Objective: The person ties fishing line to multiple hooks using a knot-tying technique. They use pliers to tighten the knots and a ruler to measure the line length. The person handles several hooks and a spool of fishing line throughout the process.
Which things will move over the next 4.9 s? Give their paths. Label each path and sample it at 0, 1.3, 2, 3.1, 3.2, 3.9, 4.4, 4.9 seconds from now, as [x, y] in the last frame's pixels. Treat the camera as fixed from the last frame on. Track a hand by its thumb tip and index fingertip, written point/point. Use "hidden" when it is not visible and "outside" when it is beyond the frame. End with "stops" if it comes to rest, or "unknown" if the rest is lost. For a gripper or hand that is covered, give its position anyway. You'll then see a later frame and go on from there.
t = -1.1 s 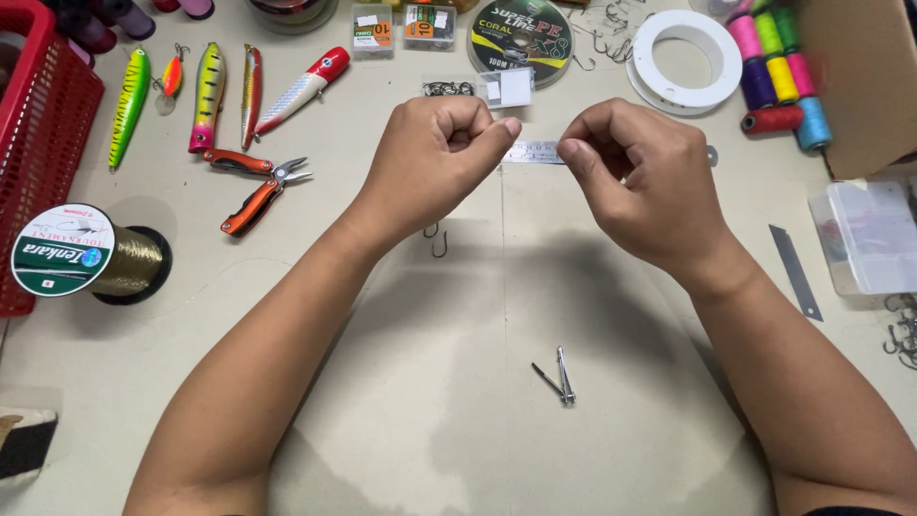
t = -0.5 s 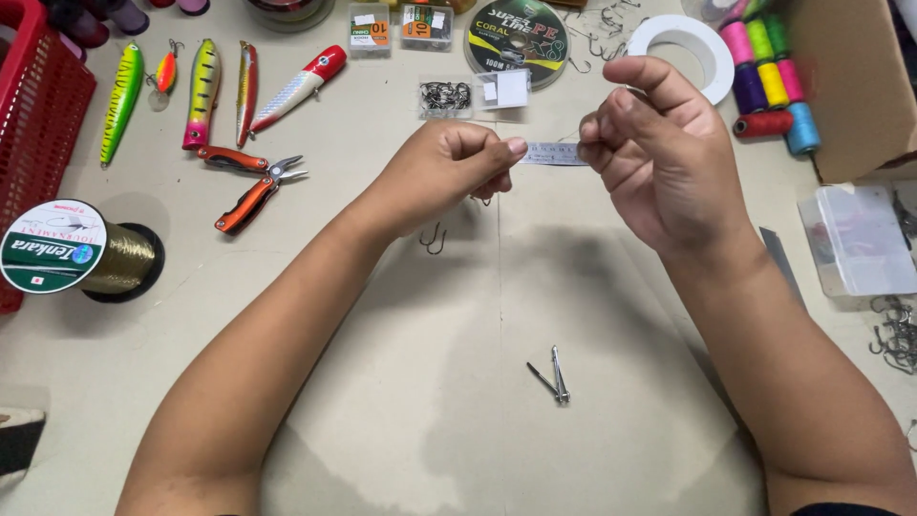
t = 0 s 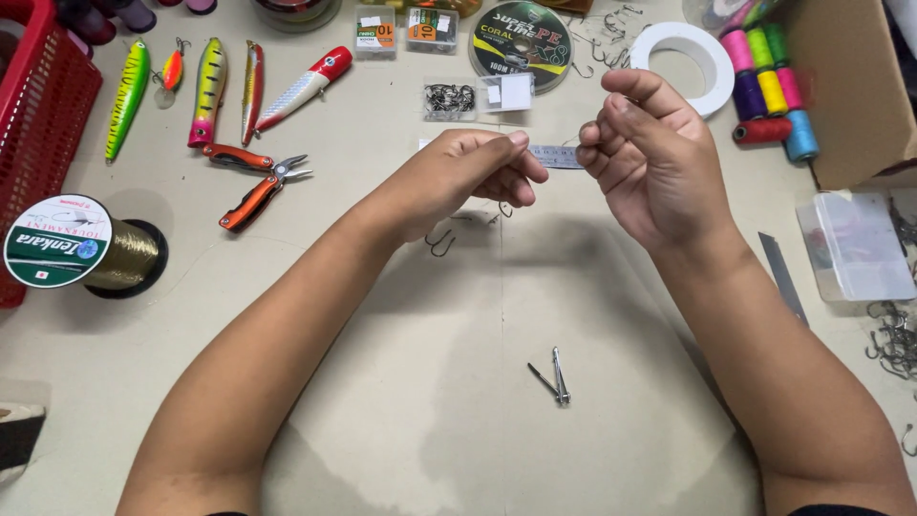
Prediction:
fishing line with tied hooks: [473, 222] [539, 172] [545, 170] [546, 175] [546, 175] [516, 214] [573, 207] [680, 242]
left hand: [521, 137]/[543, 178] [524, 155]/[478, 179] [519, 175]/[479, 185] [530, 141]/[553, 155] [532, 142]/[554, 154] [535, 175]/[543, 144] [512, 134]/[525, 147] [479, 98]/[468, 125]
right hand: [612, 104]/[612, 82] [550, 168]/[585, 151] [562, 156]/[609, 149] [546, 187]/[552, 159] [542, 183]/[547, 161] [582, 162]/[579, 161] [658, 136]/[653, 138] [703, 155]/[705, 167]

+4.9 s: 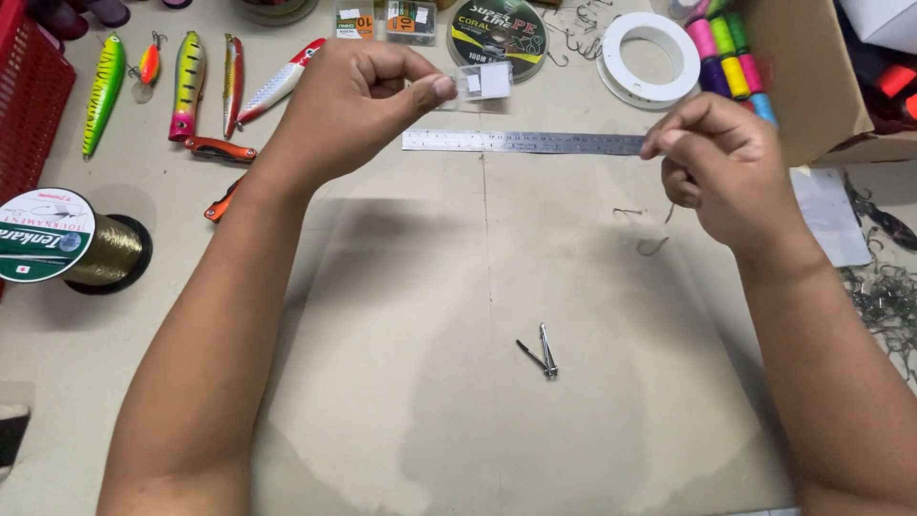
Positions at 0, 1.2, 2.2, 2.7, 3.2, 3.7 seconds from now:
fishing line with tied hooks: [648, 215] [600, 181] [486, 150] [478, 148] [491, 180] [490, 171]
left hand: [452, 82]/[443, 109] [403, 139]/[403, 113] [444, 129]/[451, 151] [424, 118]/[435, 135] [488, 163]/[496, 172] [477, 166]/[485, 183]
right hand: [666, 134]/[668, 145] [496, 174]/[495, 171] [519, 155]/[517, 145] [520, 159]/[520, 155] [492, 187]/[490, 182] [500, 172]/[495, 169]

